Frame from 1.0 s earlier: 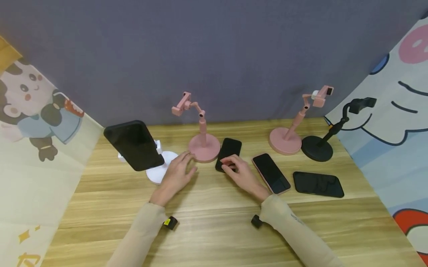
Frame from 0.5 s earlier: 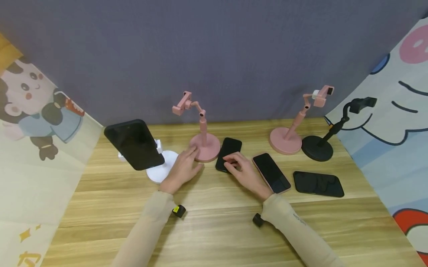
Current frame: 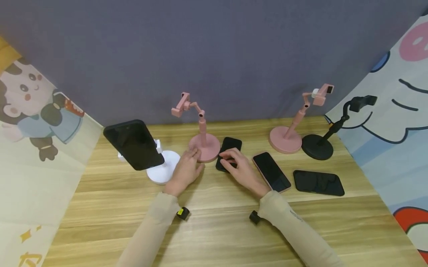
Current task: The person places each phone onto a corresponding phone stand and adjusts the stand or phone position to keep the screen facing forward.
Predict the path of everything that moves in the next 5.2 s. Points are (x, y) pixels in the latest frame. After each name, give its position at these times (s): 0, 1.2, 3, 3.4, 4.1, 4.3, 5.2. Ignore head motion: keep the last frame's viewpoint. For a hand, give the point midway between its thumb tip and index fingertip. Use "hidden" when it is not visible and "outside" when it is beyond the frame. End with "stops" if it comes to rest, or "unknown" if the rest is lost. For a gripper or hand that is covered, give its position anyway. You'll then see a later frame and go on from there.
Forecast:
pink phone stand: (203, 133) (203, 135) (195, 150) (196, 151) (197, 153) (198, 153) (206, 152)
left hand: (203, 158) (211, 168) unknown
right hand: (222, 159) (203, 148) (184, 143) (188, 144) (199, 144) (203, 143) (216, 141)

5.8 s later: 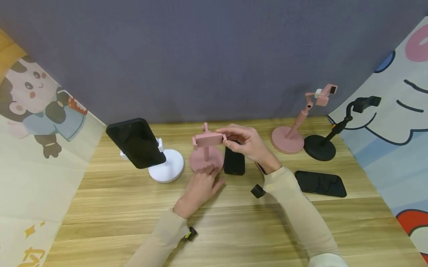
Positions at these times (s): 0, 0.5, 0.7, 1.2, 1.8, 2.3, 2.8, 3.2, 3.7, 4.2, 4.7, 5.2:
left hand: (224, 177) (224, 177) (224, 177) (223, 177) (223, 179) (221, 185) (221, 188) (221, 191) (221, 192) (223, 192) stops
right hand: (222, 136) (223, 137) (224, 137) (226, 139) (228, 151) (229, 160) (228, 165) (229, 173) (236, 174) (243, 162) (239, 162) (243, 160)

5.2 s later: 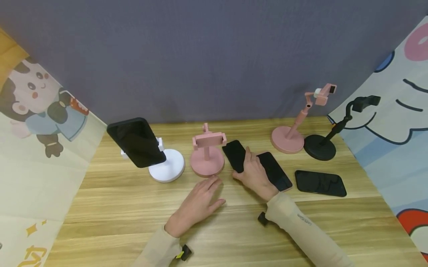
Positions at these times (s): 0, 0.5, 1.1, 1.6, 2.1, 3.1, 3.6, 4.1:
black smartphone: (236, 156) (237, 155) (234, 165) (232, 176) (227, 184) (220, 180) (219, 174) (217, 168)
left hand: (224, 192) (225, 191) (218, 178) (212, 171) (213, 178) stops
right hand: (242, 160) (247, 157) (245, 168) (240, 177) (236, 184) (234, 178) (237, 166) (239, 161)

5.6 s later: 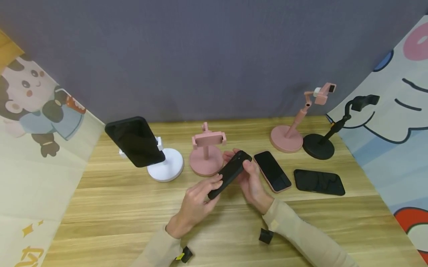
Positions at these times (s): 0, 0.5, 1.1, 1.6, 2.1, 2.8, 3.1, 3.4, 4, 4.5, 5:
pink phone stand: (206, 151) (206, 151) (206, 151) (206, 151) (206, 151) (206, 151) (206, 151) (206, 152) (205, 151) (203, 143) (206, 171)
black smartphone: (229, 174) (227, 174) (231, 172) (229, 174) (230, 173) (228, 165) (226, 161) (223, 156) (217, 147) (215, 143) (211, 140)
left hand: (222, 188) (223, 187) (205, 169) (195, 149) (196, 142) stops
right hand: (240, 155) (235, 160) (236, 160) (232, 165) (232, 165) (229, 157) (227, 151) (223, 145) (214, 135) (211, 131) (205, 129)

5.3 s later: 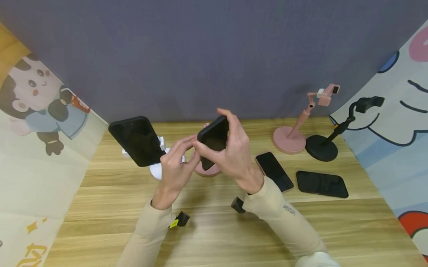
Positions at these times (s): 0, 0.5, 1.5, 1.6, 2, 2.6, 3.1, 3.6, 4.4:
right hand: (209, 126) (213, 122) (213, 113) (213, 113) (213, 113) (213, 112) (212, 113) (211, 114) (211, 118)

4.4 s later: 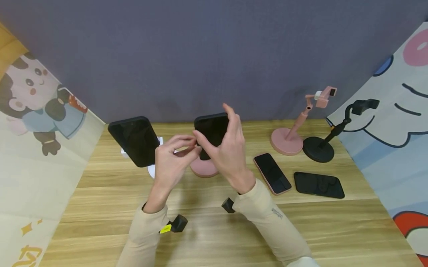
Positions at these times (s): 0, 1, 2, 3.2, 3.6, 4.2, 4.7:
left hand: (200, 146) (200, 147) (196, 145) (195, 145) (196, 145) (200, 151) (205, 159)
right hand: (211, 118) (228, 138) (225, 136) (223, 137) (224, 137) (222, 139) (221, 152)

